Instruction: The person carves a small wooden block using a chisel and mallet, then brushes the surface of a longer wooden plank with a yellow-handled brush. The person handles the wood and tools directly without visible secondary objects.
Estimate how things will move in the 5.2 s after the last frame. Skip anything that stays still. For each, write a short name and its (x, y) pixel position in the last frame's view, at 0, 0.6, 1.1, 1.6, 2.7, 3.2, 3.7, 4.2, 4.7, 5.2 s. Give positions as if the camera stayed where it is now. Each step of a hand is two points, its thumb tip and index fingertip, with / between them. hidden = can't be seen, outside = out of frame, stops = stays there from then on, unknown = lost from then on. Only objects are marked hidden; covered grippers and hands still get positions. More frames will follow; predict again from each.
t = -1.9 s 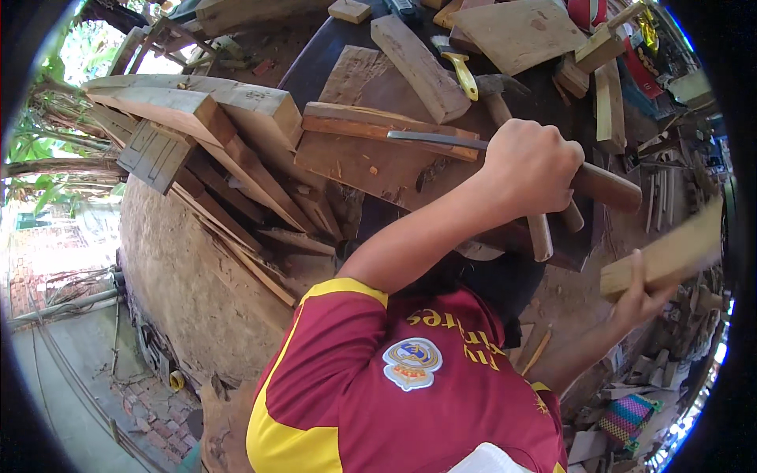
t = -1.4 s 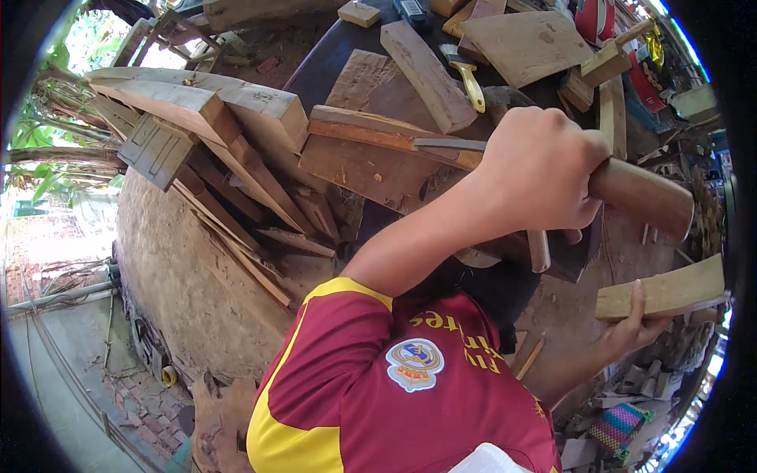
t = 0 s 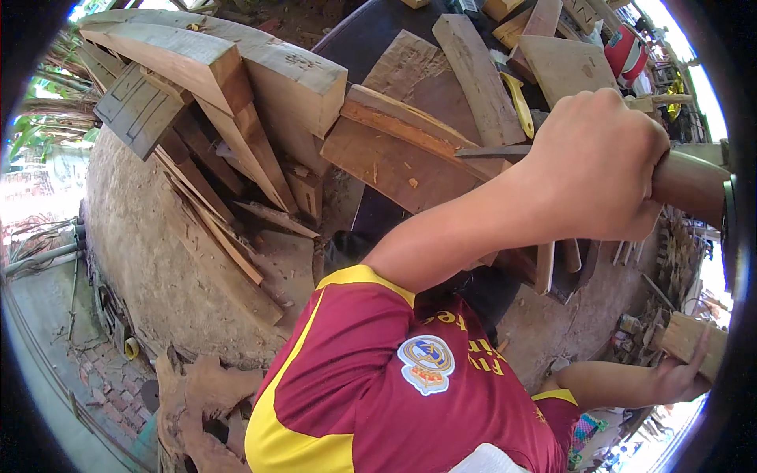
wooden-handled chisel: (591, 166) (591, 180) (581, 190) (571, 187) (477, 179) (432, 169) (564, 238) (585, 219) (592, 202) (581, 198)
pale wooden mallet block: (695, 345) (687, 312) (665, 274) (641, 318) (618, 342) (599, 329) (605, 340) (627, 356) (657, 360) (650, 325)
left hand: (634, 196)/(630, 168) (624, 214)/(624, 190) (604, 221)/(603, 202) (598, 213)/(594, 199) (510, 207)/(526, 182) (470, 173)/(486, 144) (574, 267)/(585, 245) (600, 247)/(604, 227) (614, 225)/(611, 207) (600, 221)/(602, 205)

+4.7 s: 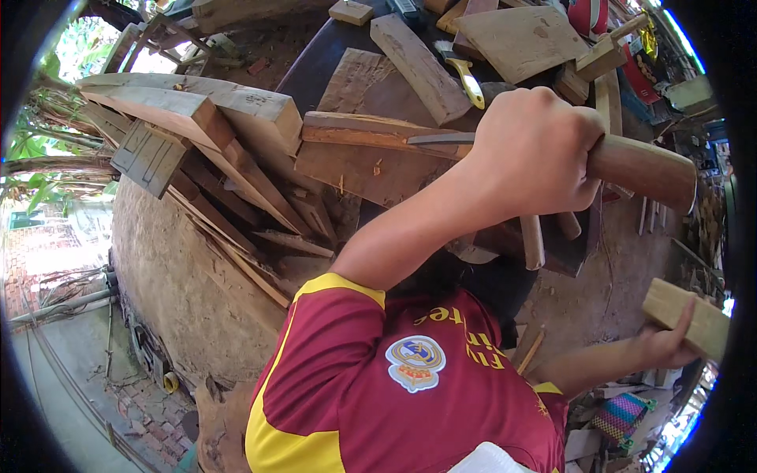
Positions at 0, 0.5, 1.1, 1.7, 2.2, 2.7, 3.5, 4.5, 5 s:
wooden-handled chisel: (554, 151) (548, 153) (540, 153) (514, 185) (545, 156) (543, 150) (519, 188) (509, 287) (560, 320)
pale wooden mallet block: (688, 319) (672, 281) (650, 224) (642, 250) (643, 252) (672, 211) (626, 199) (554, 125) (567, 152)
left hand: (585, 169)/(577, 150) (577, 173)/(574, 155) (570, 174)/(567, 153) (542, 210)/(539, 190) (571, 174)/(568, 153) (574, 165)/(569, 148) (549, 227)/(548, 206) (528, 336)/(528, 326) (561, 353)/(583, 332)
right hand: (692, 298)/(706, 310) (667, 258)/(687, 270) (606, 239)/(647, 237) (609, 247)/(642, 247) (610, 254)/(646, 252) (624, 229)/(671, 231) (591, 233)/(631, 218) (549, 158)/(576, 127) (529, 249)/(530, 224)

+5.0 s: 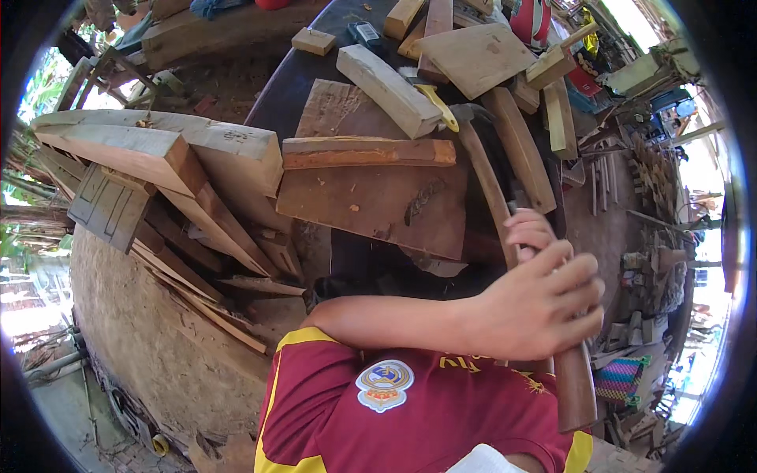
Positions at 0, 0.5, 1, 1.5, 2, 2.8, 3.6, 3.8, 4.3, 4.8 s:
wooden-handled chisel: (550, 302) (531, 109) (519, 104) (525, 127) (532, 165) stops
carved orange-brown wood piece: (369, 153) (369, 153) (363, 164) (380, 169) (393, 196) (393, 201) (400, 198) (394, 200) (395, 201) (390, 206)
yellow-handled brush: (434, 99) (434, 99) (434, 99) (437, 93) (473, 169) (517, 211) (470, 261) (514, 203) (476, 253) (485, 217)
left hand: (564, 327)/(580, 304) (375, 169)/(338, 123) (383, 182)/(359, 154) (379, 186)/(357, 161) (335, 229)/(325, 198) (333, 253)/(334, 241) (351, 275)/(345, 249) (351, 276)/(345, 251) (357, 275)/(353, 257) (357, 278)/(358, 267)
right hand: (508, 250)/(504, 227) (528, 130)/(535, 139) (518, 119)/(528, 111) (467, 110)/(463, 91) (483, 182)/(491, 179) (508, 218)/(511, 214) (490, 241)/(493, 236) (506, 212)/(511, 206) (481, 266)/(490, 254) (491, 233)/(493, 227)

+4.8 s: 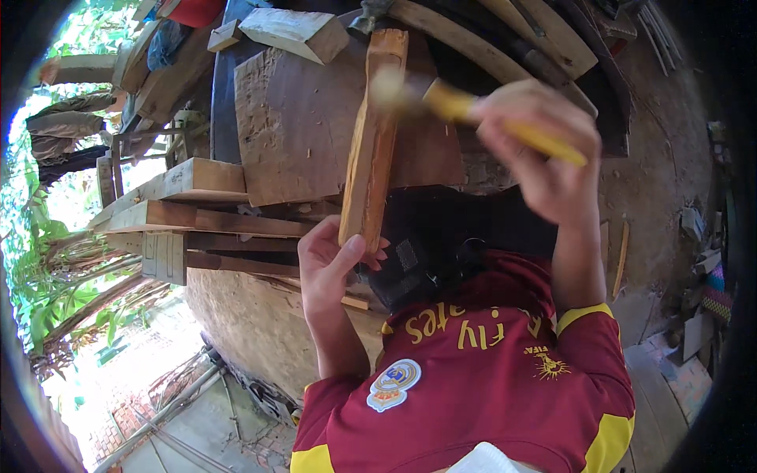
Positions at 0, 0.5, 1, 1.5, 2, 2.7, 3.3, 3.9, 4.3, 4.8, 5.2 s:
carved orange-brown wood piece: (374, 140) (377, 138) (380, 136) (358, 143) (351, 147) (299, 174) (206, 5) outside outside stops
yellow-handled brush: (473, 114) (498, 108) (458, 185) (457, 116) (428, 137) (493, 102) (444, 112) (438, 112) (442, 109) (440, 107) (435, 110)
left hand: (358, 237)/(366, 220) (371, 238)/(352, 202) (365, 243)/(339, 198) (310, 232)/(353, 210) (313, 222)/(363, 207) (254, 292)/(261, 252) (196, 27)/(185, 32) outside outside outside outside
right hand: (496, 136)/(494, 126) (508, 146)/(503, 123) (490, 176)/(484, 159) (479, 148)/(472, 133) (464, 134)/(456, 115) (519, 133)/(510, 102) (453, 153)/(455, 122) (452, 160)/(450, 125) stops

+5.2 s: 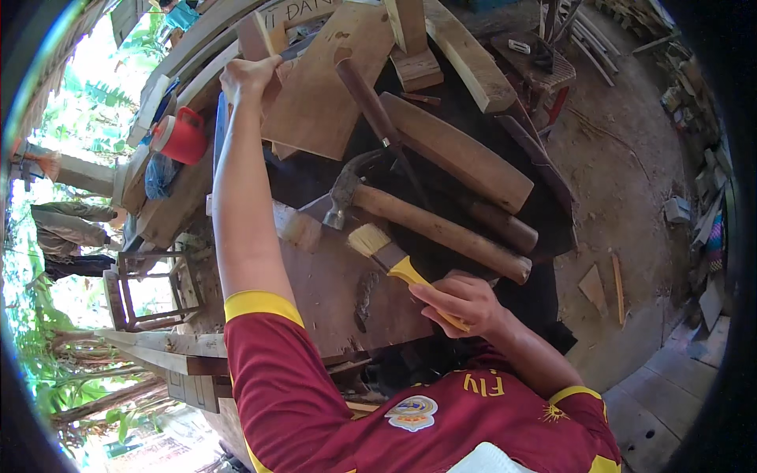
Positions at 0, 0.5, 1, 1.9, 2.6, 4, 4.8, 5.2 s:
yellow-handled brush: (405, 272) (407, 272) (411, 274) (454, 305) (524, 239) (477, 251) (430, 217) (415, 220)
long reddish-brown plank: (265, 73) (238, 73) (175, 200) (351, 342) (395, 322) (387, 316) (378, 312) (370, 314)
left hand: (280, 58)/(252, 69) (247, 57)/(214, 70) (101, 127)/(148, 115) (305, 327)/(316, 296) (380, 332)/(399, 324) (395, 330)/(354, 294) (397, 323)/(353, 291) (399, 324)/(352, 290)
right hand: (426, 308)/(415, 286) (420, 307)/(413, 285) (424, 305)/(416, 287) (484, 348)/(482, 325) (534, 277)/(538, 264) (493, 310)/(494, 285) (471, 241)/(453, 225) (449, 227)/(438, 209)

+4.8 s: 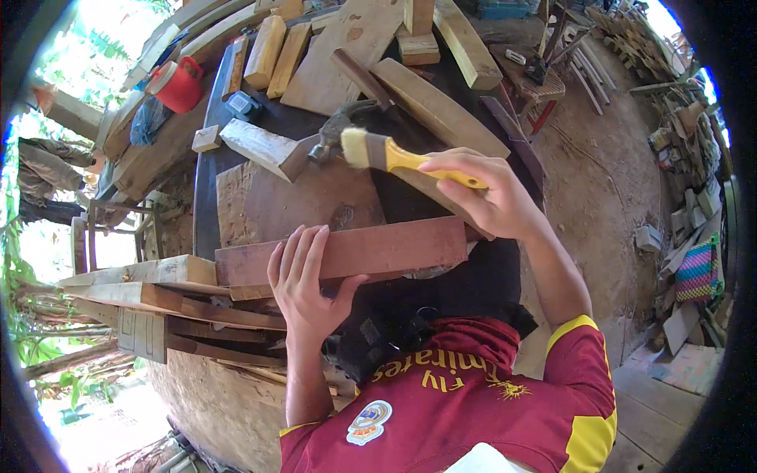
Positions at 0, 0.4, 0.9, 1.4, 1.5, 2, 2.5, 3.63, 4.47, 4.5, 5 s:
yellow-handled brush: (408, 160) (394, 159) (455, 203) (463, 207) (445, 218) (443, 233) (402, 233) (299, 236) (209, 236) (209, 237) (218, 186)
long reddish-brown plank: (345, 254) (338, 254) (342, 254) (343, 255) (343, 254) (343, 254) (334, 254) (317, 262) (330, 256) (329, 256) (337, 256)
right hand: (445, 187)/(429, 168) (425, 169)/(417, 150) (454, 195)/(459, 143) (463, 202)/(473, 167) (456, 202)/(461, 173) (446, 208)/(448, 169) (408, 211)/(408, 170) (308, 230)/(282, 188) (215, 239)/(193, 220) (211, 236)/(190, 218) (217, 195)/(211, 186)

